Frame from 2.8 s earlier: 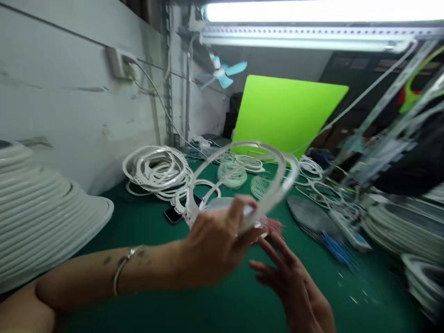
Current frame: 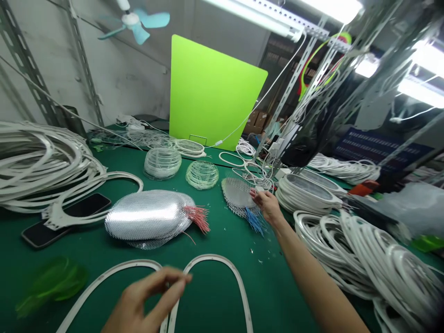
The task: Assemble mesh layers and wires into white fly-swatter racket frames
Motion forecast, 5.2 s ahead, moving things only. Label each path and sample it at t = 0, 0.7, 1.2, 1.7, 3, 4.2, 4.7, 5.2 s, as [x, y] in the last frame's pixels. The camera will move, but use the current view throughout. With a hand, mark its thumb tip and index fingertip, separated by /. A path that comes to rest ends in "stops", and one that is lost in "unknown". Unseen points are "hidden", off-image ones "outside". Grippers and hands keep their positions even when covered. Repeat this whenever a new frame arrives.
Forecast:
diamond mesh with blue wire: [239, 193] [225, 269] [222, 303] outside [213, 330] outside stops
translucent plastic spacer grid: [202, 173] [202, 173] [202, 173] [202, 173] [202, 173] [202, 173] [199, 173] [220, 178]
left hand: [191, 261]/[195, 255] [215, 292]/[206, 278] outside/[184, 315] [182, 271]/[186, 270] outside outside unknown
right hand: [254, 188]/[252, 189] [250, 297]/[235, 271] unknown

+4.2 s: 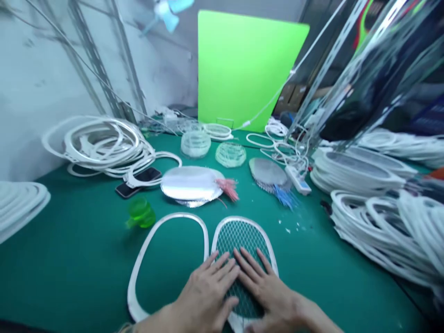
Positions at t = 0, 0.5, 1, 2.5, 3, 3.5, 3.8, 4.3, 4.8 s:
translucent plastic spacer grid: [230, 153] [227, 152] [247, 152] [245, 263] stops
right hand: outside/[228, 269] [227, 154]/[230, 153] [242, 171]/[245, 174] [242, 294]/[244, 309] [248, 235]/[254, 241] [244, 217]/[250, 221] [266, 321]/[262, 315] outside outside

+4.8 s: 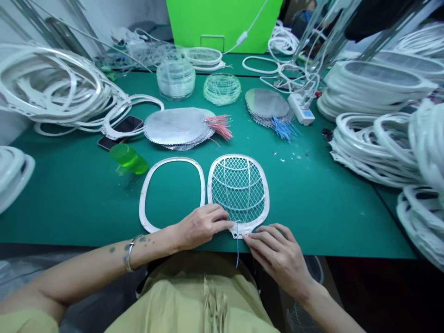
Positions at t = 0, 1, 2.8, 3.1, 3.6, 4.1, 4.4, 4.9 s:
white racket frame: [172, 196] [172, 196] [172, 196] [172, 196] [197, 200] [195, 195] stops
translucent plastic spacer grid: [238, 190] [237, 187] [285, 214] stops
diamond mesh with blue wire: [268, 104] [268, 104] [266, 100] [265, 59] [239, 167] [216, 191] [213, 191] [212, 189]
left hand: [223, 221]/[234, 225] [226, 233]/[239, 229] unknown
right hand: [252, 243]/[244, 238] [241, 223]/[250, 223] [286, 80]/[285, 85] [283, 75]/[286, 83] [235, 187]/[241, 177] [211, 214]/[221, 202] [207, 207]/[217, 201] [203, 205]/[212, 204]

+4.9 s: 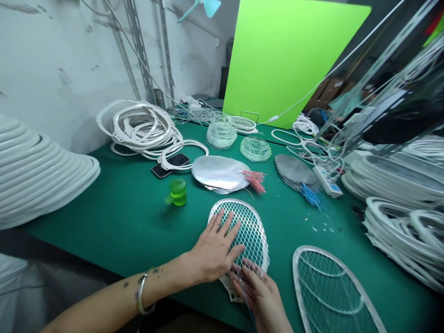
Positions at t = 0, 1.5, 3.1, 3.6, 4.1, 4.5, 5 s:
translucent plastic spacer grid: [222, 132] [222, 132] [219, 131] [231, 121] [245, 239] [242, 241] [237, 241]
left hand: [242, 247]/[241, 224] outside unknown
right hand: [242, 261]/[242, 260] [238, 287]/[229, 236] [224, 136]/[229, 134] [235, 130]/[241, 135] [261, 272]/[264, 283] [256, 267]/[257, 278] [253, 265]/[253, 276]

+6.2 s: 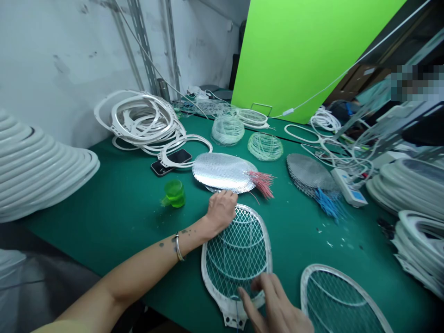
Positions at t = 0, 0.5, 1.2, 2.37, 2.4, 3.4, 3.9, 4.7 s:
white racket frame: [237, 261] [237, 261] [237, 261] [237, 261] [237, 261] [237, 261] [237, 260] [242, 275]
diamond mesh with blue wire: [237, 257] [237, 257] [237, 257] [237, 257] [237, 257] [237, 257] [237, 256] [243, 272]
translucent plastic spacer grid: [237, 254] [236, 253] [236, 251] [238, 249] [238, 249] [238, 246] [237, 251] [242, 269]
left hand: [233, 201]/[234, 204] [233, 202]/[237, 205] [235, 238]/[236, 237] [215, 294]/[224, 305] [215, 294]/[224, 305] [212, 312]/[231, 305] [218, 275]/[231, 252] [238, 261]/[236, 226]

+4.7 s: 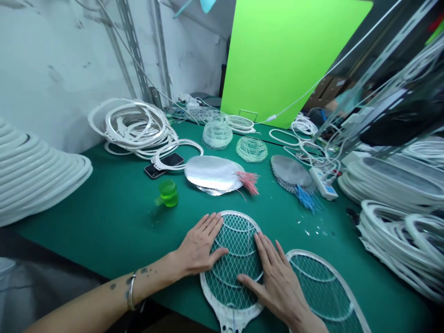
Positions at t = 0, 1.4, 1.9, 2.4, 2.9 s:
white racket frame: [233, 266] [238, 254] stops
diamond mesh with blue wire: [233, 263] [238, 254] stops
translucent plastic spacer grid: [233, 263] [238, 253] stops
fine silver mesh with red wire: [214, 172] [215, 173] [215, 173] [216, 172] [240, 268]
left hand: [227, 250]/[226, 220] [223, 172]/[215, 166] [223, 170]/[215, 164] [216, 172]/[226, 165] [208, 284]/[224, 278]
right hand: [243, 274]/[254, 235] [236, 172]/[240, 169] [234, 170]/[237, 165] [252, 151]/[245, 169] [243, 293]/[244, 279]

